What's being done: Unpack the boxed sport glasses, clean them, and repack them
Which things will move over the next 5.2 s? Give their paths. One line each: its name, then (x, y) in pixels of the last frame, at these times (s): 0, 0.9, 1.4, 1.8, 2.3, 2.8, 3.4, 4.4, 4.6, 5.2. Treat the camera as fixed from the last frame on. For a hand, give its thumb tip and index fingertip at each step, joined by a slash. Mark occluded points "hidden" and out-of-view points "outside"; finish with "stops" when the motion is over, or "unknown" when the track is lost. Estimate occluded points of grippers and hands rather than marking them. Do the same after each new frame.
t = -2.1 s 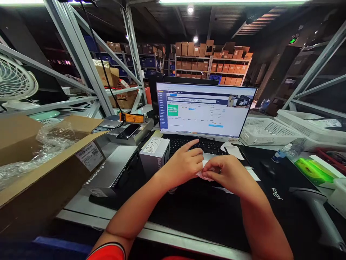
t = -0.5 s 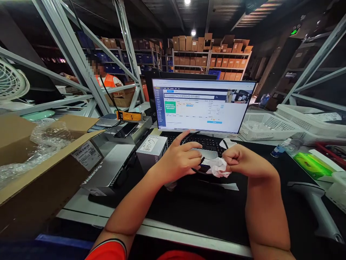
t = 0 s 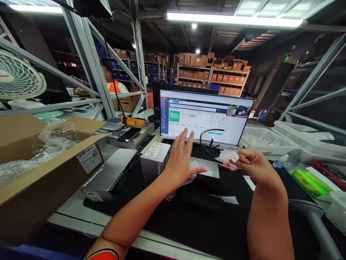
black sport glasses: (210, 148) (191, 144) (199, 152) (209, 158) (211, 159) (210, 157) (210, 159) (208, 162) (208, 159) (214, 151)
white cleaning wipe: (228, 159) (216, 149) (205, 158) (214, 157) (215, 154) (214, 153) (217, 151) hidden hidden (237, 169)
left hand: (209, 170)/(195, 134) (195, 159)/(194, 140) (203, 164)/(202, 143) (204, 172)/(208, 148) (206, 172)/(208, 150) (205, 170)/(208, 149) (201, 170)/(210, 149) (194, 174)/(216, 157) (199, 172)/(208, 144) (195, 159)/(198, 156)
right hand: (229, 160)/(250, 164) (219, 150)/(233, 161) (202, 161)/(217, 174) (220, 152)/(230, 170) (217, 148)/(228, 163) (216, 150)/(228, 162) (223, 145)/(233, 156) (223, 160)/(214, 153) (225, 154)/(219, 153) (233, 148)/(230, 148)

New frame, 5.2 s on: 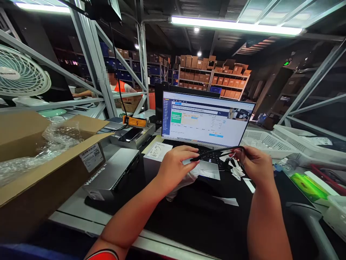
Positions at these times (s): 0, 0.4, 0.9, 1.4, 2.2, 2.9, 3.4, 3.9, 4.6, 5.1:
black sport glasses: (216, 153) (215, 155) (221, 158) (252, 163) (260, 163) (247, 168) (244, 173) (235, 177) (238, 186) (236, 211)
white protective lens strip: (228, 201) (228, 201) (228, 201) (228, 201) (219, 209) (197, 194) (201, 190) (198, 183) (209, 201) (229, 220)
left hand: (198, 160)/(201, 157) (200, 162)/(203, 160) (197, 158)/(201, 155) (216, 170)/(217, 166) (220, 227)/(221, 217) (194, 195)/(195, 197) (200, 192)/(202, 192) (199, 188)/(201, 194) (215, 185)/(211, 192) (227, 225)/(226, 225)
right hand: (235, 151)/(232, 151) (226, 152)/(223, 153) (238, 159)/(234, 156) (262, 176)/(260, 175) (270, 177)/(266, 178) (258, 184)/(257, 182) (257, 189)/(254, 187) (249, 199)/(246, 196) (253, 205)/(250, 204) (248, 209)/(244, 212)

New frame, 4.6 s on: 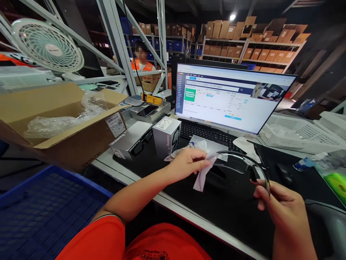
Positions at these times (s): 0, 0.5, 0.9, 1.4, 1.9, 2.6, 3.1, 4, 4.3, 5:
black sport glasses: (242, 166) (232, 187) (232, 175) (238, 165) (248, 156) (251, 213) (222, 199) (203, 172) hidden hidden
white protective lens strip: (204, 172) (222, 192) (226, 181) (239, 172) (249, 164) (241, 213) (217, 200) (201, 180) hidden hidden
gray drawstring pouch: (180, 153) (180, 153) (180, 153) (180, 153) (206, 147) (204, 160) (195, 160) (179, 158) (175, 158) (173, 163)
left hand: (213, 159)/(210, 166) (216, 193)/(216, 194) (219, 182)/(218, 179) (203, 166)/(204, 164) (191, 147)/(198, 149) (210, 185)/(207, 180) (205, 171)/(202, 181) (192, 173)/(190, 177) (185, 170)/(185, 176) (179, 172)/(179, 176)
right hand: (255, 188)/(253, 186) (248, 189)/(243, 191) (254, 179)/(248, 177) (261, 180)/(253, 173) (268, 170)/(264, 167) (275, 235)/(270, 227) (229, 216)/(224, 206) (206, 177)/(204, 175) (191, 168)/(189, 165) (186, 168)/(181, 160)

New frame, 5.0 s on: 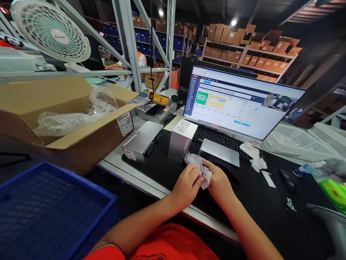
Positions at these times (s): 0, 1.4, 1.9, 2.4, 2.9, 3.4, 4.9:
gray drawstring pouch: (200, 168) (204, 169) (223, 171) (276, 171) (212, 183) (210, 186) (221, 189)
black zippered glasses case: (226, 173) (226, 173) (224, 179) (221, 186) (212, 201) (214, 196) (218, 189)
left hand: (201, 177)/(202, 181) (189, 175)/(188, 175) (208, 180)/(205, 181) (209, 190)/(213, 192) (203, 200)/(209, 196) (204, 202)/(202, 194) (204, 194)/(219, 170)
right hand: (204, 172)/(198, 164) (240, 181)/(244, 163) (217, 183)/(203, 172) (268, 176)/(273, 162) (220, 194)/(215, 181) (217, 199)/(205, 177) (236, 207)/(239, 196)

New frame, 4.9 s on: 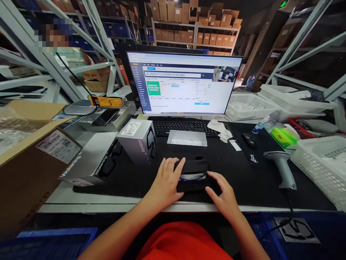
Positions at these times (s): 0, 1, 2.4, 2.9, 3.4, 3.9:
black zippered glasses case: (193, 176) (190, 171) (192, 185) (193, 181) (192, 181) (192, 186)
left hand: (179, 187)/(185, 160) (178, 182)/(182, 161) (203, 186)/(203, 167) (203, 174)/(202, 178) (204, 176)/(202, 181) (166, 170)/(164, 176)
right hand: (209, 185)/(210, 174) (215, 174)/(210, 173) (202, 172)/(209, 180) (208, 179)/(206, 170) (207, 180)/(203, 179) (217, 192)/(215, 191)

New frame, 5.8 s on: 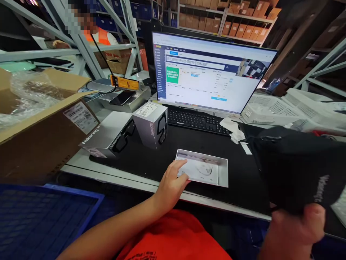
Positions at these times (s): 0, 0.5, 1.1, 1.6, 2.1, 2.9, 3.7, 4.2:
black zippered glasses case: (297, 170) (208, 166) (206, 167) (204, 170) (197, 169) (200, 167) (197, 167) (219, 158)
silver inner box tray: (202, 168) (200, 180) (200, 183) (198, 184) (197, 182) (199, 182) (194, 178) (209, 160)
silver glasses box sleeve: (151, 124) (151, 124) (151, 124) (151, 124) (151, 124) (151, 124) (152, 119) (166, 140)
left hand: (187, 178)/(188, 180) (186, 178)/(185, 175) (186, 176)/(181, 171) (183, 182)/(180, 175) (185, 164)/(184, 151) (190, 165)/(192, 155) (160, 130)/(143, 109) (150, 132)/(152, 134)
right hand: (297, 196)/(283, 168) (217, 171)/(217, 154) (217, 177)/(210, 158) (210, 165)/(208, 168) (204, 170)/(204, 166) (201, 176)/(200, 161) (201, 184)/(196, 159) (214, 175)/(218, 147)

